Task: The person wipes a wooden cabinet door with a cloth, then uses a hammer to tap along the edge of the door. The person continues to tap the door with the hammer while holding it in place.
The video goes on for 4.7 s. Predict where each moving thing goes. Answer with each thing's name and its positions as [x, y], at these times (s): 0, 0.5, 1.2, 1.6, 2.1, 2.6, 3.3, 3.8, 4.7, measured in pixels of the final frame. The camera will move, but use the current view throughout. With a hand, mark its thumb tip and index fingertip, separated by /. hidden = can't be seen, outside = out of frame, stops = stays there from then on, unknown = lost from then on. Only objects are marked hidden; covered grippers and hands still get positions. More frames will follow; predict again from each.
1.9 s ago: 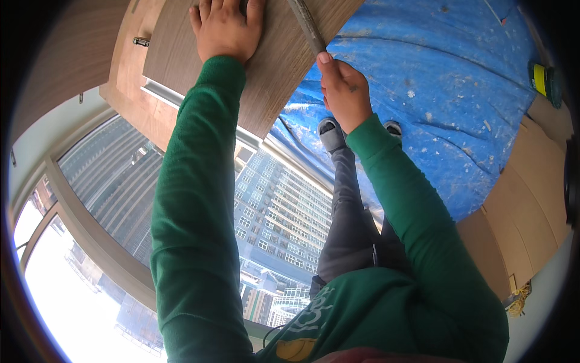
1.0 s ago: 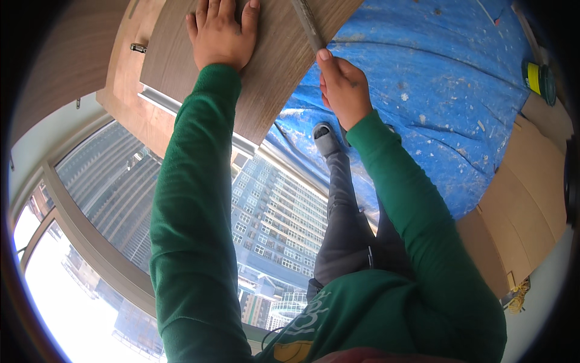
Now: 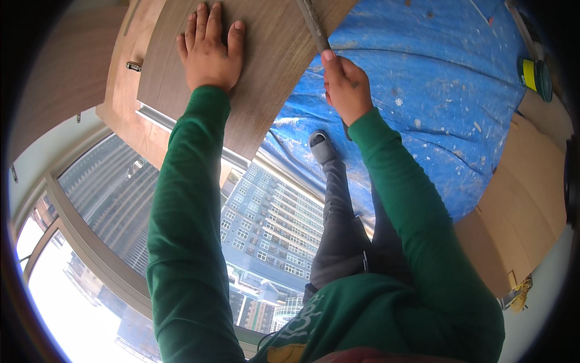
metal hand file with black handle: [325, 50] [318, 52] [343, 104] [337, 47] [344, 48] [354, 58] [349, 37] [359, 9] outside
right hand: [326, 63]/[324, 88] [317, 62]/[317, 86] [341, 108]/[343, 125] [337, 54]/[333, 77] [345, 56]/[340, 81] [353, 61]/[346, 86] [351, 39]/[349, 66] [360, 14]/[357, 41] outside

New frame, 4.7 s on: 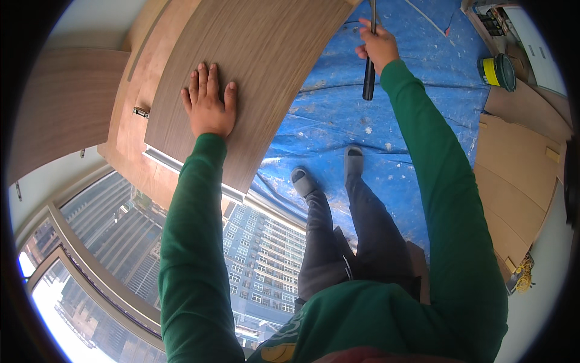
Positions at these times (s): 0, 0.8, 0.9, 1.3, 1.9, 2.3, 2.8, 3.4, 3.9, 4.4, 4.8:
metal hand file with black handle: [372, 33] [370, 31] [371, 36] [346, 104] [319, 107] [324, 112] [322, 98] [338, 46] [330, 82] [328, 90] [335, 89]
left hand: [231, 83]/[211, 64] [229, 95]/[212, 74] [230, 95]/[211, 74] [276, 57]/[265, 30] [292, 35]/[280, 8] unknown
right hand: [363, 30]/[358, 24] [359, 27]/[352, 19] [362, 32]/[356, 23] [348, 103]/[335, 112] [321, 103]/[316, 121] [324, 108]/[320, 123] [325, 92]/[326, 116] [339, 54]/[334, 82] [330, 80]/[326, 100] [330, 84]/[328, 108] [336, 80]/[334, 107]

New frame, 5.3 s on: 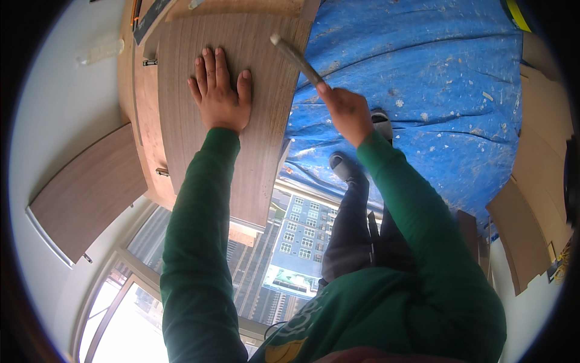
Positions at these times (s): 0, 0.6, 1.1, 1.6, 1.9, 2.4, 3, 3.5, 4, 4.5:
metal hand file with black handle: [320, 83] [311, 27] [331, 30] [321, 26] [333, 93] [325, 57] [328, 17] [330, 12] [324, 11] [326, 14]
right hand: [316, 79]/[330, 105] [315, 38]/[332, 69] [330, 36]/[345, 71] [319, 38]/[334, 67] [331, 88]/[344, 115] [321, 57]/[337, 86] [326, 27]/[337, 60] [330, 22]/[340, 55] [327, 19]/[336, 52] [303, 20]/[309, 24]

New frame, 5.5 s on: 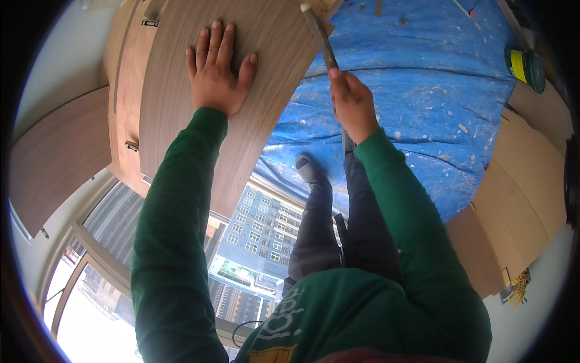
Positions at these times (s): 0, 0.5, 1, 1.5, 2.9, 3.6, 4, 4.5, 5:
metal hand file with black handle: [333, 68] [336, 73] [336, 77] [357, 28] [379, 71] [342, 66] [337, 54] [318, 65] [300, 135]
right hand: [332, 70]/[329, 92] [335, 68]/[336, 90] [336, 75]/[336, 96] [342, 22]/[341, 39] [380, 71]/[370, 81] [337, 71]/[343, 90] [333, 64]/[336, 85] [314, 74]/[319, 93] [298, 138]/[303, 148]

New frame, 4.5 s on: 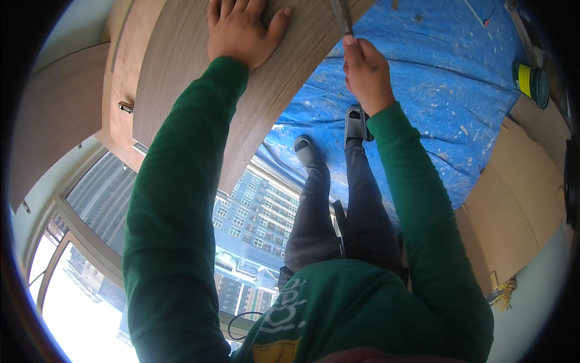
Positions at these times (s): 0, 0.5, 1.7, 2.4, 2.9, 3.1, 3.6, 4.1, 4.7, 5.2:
metal hand file with black handle: [348, 36] [319, 107] [295, 87] [381, 78] [383, 169] [389, 163] [389, 165] [404, 166] [407, 165] [413, 165]
left hand: [284, 11]/outside [275, 3]/outside [267, 3]/outside [269, 2]/outside [291, 54]/[285, 7] [291, 89]/[284, 37] [293, 84]/[283, 39] outside [346, 86]/[371, 53] [363, 3]/outside
right hand: [344, 45]/[345, 66] [317, 110]/[320, 122] [292, 95]/[295, 112] [378, 79]/[365, 93] [374, 169]/[377, 167] [378, 165]/[381, 163] [379, 167]/[382, 166] [393, 170]/[395, 169] [397, 168]/[399, 168] [403, 168]/[405, 168]

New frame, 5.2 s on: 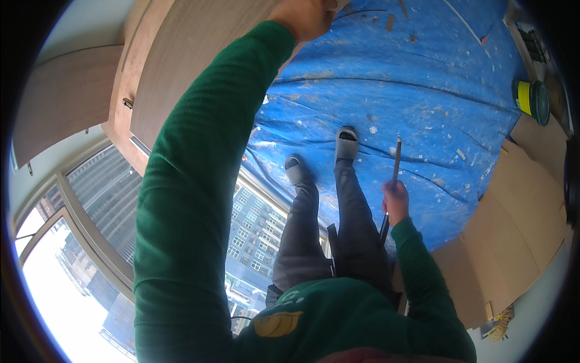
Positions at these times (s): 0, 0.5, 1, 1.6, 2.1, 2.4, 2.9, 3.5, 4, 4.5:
metal hand file with black handle: [394, 182] [399, 178] [390, 166] [391, 166] [388, 170] [394, 171] [400, 180] [382, 178] [346, 154] [270, 123]
left hand: [329, 15]/outside [307, 34]/[292, 5] [256, 185]/[226, 178] [215, 178]/[182, 168] [234, 150]/[222, 126] [270, 89]/[275, 59] [375, 84]/[377, 67] [249, 192]/[236, 168] [258, 166]/[240, 136] [186, 136]/[170, 134]
right hand: [384, 185]/[386, 186] [388, 182]/[390, 183] [382, 173]/[384, 173] [382, 172]/[384, 171] [380, 175]/[382, 174] [385, 177]/[388, 177] [390, 184]/[393, 185] [374, 181]/[377, 182] [346, 154]/[343, 165] [266, 123]/[273, 137]

